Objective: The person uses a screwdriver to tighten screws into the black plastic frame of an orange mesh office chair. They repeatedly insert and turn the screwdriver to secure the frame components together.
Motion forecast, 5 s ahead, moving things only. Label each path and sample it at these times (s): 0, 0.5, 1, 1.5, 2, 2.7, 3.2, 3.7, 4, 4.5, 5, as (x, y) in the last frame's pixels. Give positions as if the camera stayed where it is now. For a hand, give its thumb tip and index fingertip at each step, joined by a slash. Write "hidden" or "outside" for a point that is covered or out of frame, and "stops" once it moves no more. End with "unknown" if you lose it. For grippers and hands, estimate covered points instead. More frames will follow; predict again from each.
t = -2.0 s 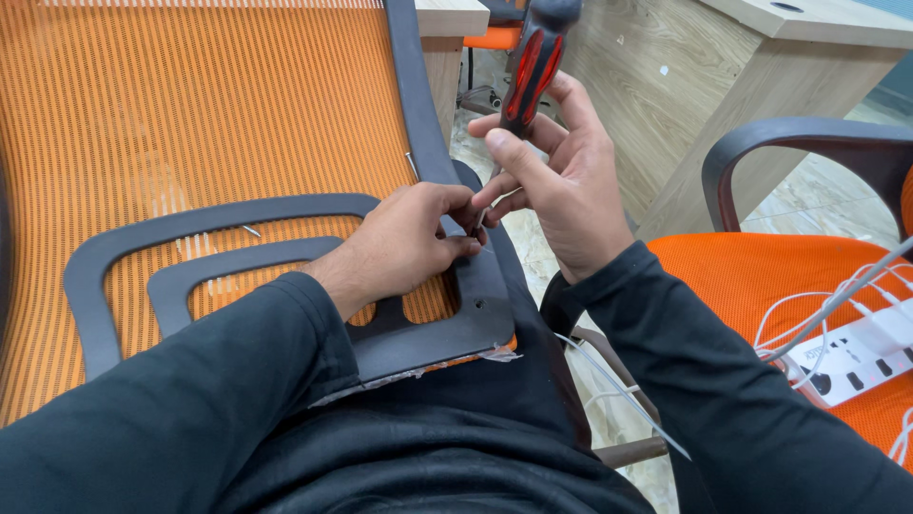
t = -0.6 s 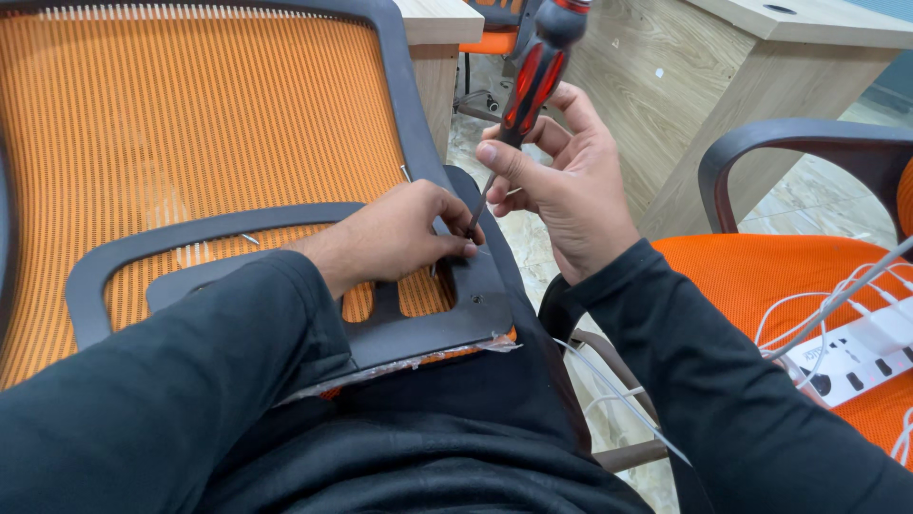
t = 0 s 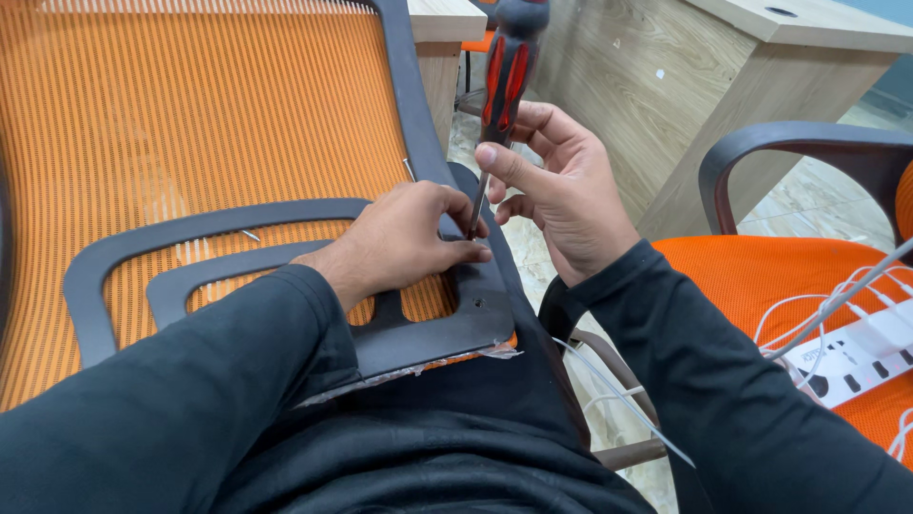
red and black screwdriver: (499, 117) (508, 114) (499, 113) (500, 119) (489, 123) (483, 131) (501, 127) (511, 126) (507, 123) (509, 123) (515, 126)
right hand: (481, 151)/(488, 117) (487, 147)/(496, 104) (499, 144)/(500, 101) (490, 151)/(494, 104) (483, 163)/(480, 129) (477, 166)/(475, 133) (482, 161)/(485, 128) (477, 159)/(493, 112) (496, 149)/(502, 100) (496, 147)/(504, 99) (487, 150)/(514, 92)

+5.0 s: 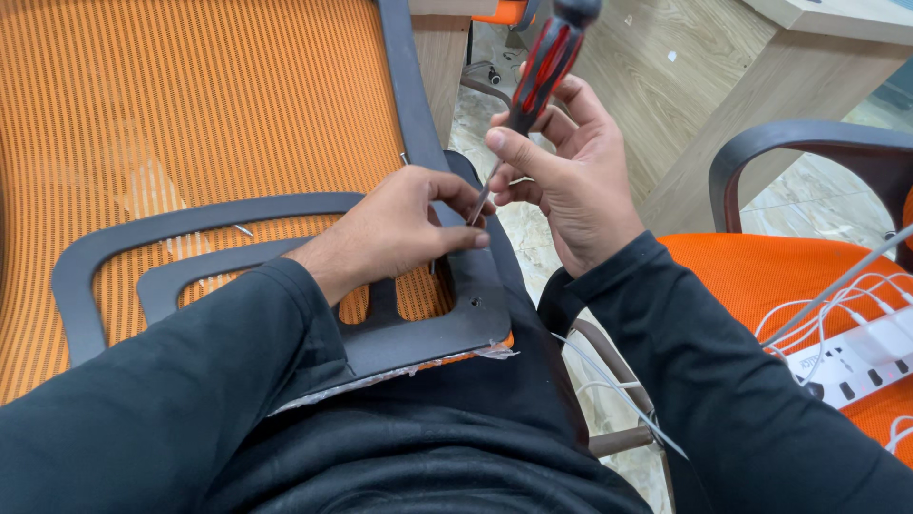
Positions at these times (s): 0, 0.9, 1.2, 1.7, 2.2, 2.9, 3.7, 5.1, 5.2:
red and black screwdriver: (524, 113) (595, 104) (600, 109) (552, 112) (554, 119) (535, 118) (494, 112) (492, 111) (486, 111)
left hand: (478, 237)/(478, 224) (470, 251)/(477, 232) (469, 253)/(465, 234) (474, 254)/(469, 240) (471, 253)/(465, 240) (477, 248)/(461, 233) (468, 240)/(464, 229) (476, 240)/(477, 236) (471, 241)/(469, 234)
right hand: (495, 137)/(523, 78) (590, 32)/(582, 14) (603, 26)/(585, 39) (556, 29)/(522, 49) (568, 34)/(531, 55) (544, 38)/(498, 54) (473, 156)/(476, 53) (479, 151)/(493, 69) (475, 152)/(490, 68)

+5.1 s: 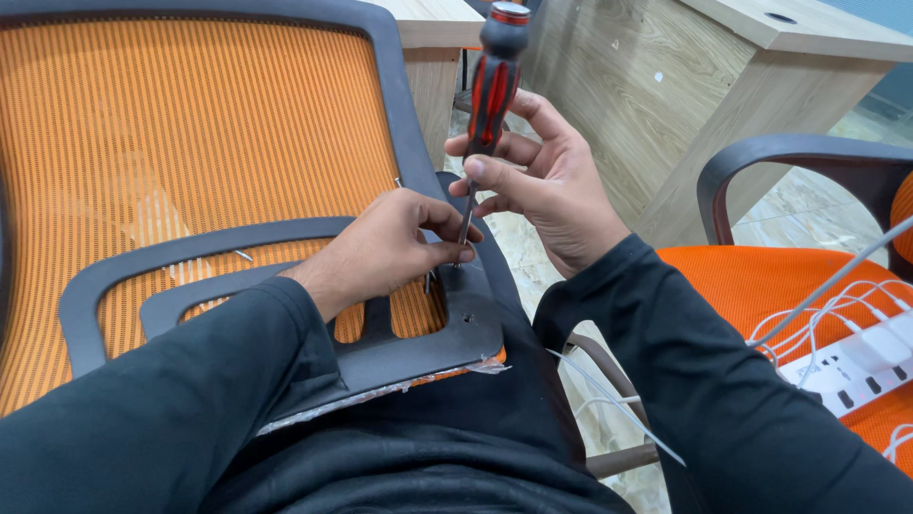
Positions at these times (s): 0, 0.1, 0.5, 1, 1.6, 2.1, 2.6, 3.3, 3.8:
red and black screwdriver: (484, 133) (478, 133) (489, 133) (475, 138) (475, 128) (468, 125) (504, 134) (545, 140) (546, 139)
left hand: (473, 255)/(474, 251) (468, 256)/(466, 250) (467, 243)/(466, 244) (466, 247)/(467, 250) (460, 239)/(481, 237) (475, 255)/(467, 249) (466, 259)/(469, 242) (426, 291)/(434, 261) (430, 291)/(407, 260)
right hand: (472, 171)/(484, 94) (469, 172)/(481, 93) (479, 166)/(481, 101) (467, 179)/(482, 101) (476, 163)/(496, 74) (452, 168)/(478, 85) (460, 171)/(484, 97) (507, 135)/(500, 112) (508, 135)/(502, 120)

